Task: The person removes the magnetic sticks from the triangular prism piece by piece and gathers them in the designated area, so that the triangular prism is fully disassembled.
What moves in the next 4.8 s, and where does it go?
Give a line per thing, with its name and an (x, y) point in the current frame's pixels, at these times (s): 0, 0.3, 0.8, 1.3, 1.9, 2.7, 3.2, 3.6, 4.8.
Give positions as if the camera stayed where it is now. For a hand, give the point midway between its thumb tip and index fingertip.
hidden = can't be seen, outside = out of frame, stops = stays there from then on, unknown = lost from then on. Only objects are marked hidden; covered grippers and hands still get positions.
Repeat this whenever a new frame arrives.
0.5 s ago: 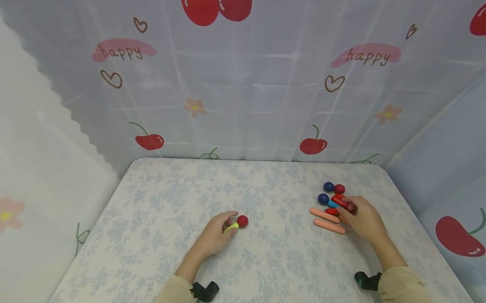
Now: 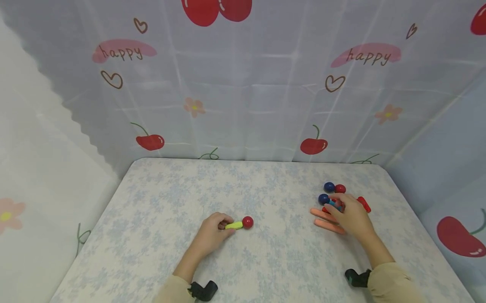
red magnetic ball: (248, 222) (248, 222) (250, 220) (252, 220) (252, 222) (253, 223) (262, 221) (284, 214) (342, 203)
right hand: (329, 201) (313, 202) (283, 209) (258, 219) (252, 224) (251, 226) (260, 225) (282, 215) (341, 201)

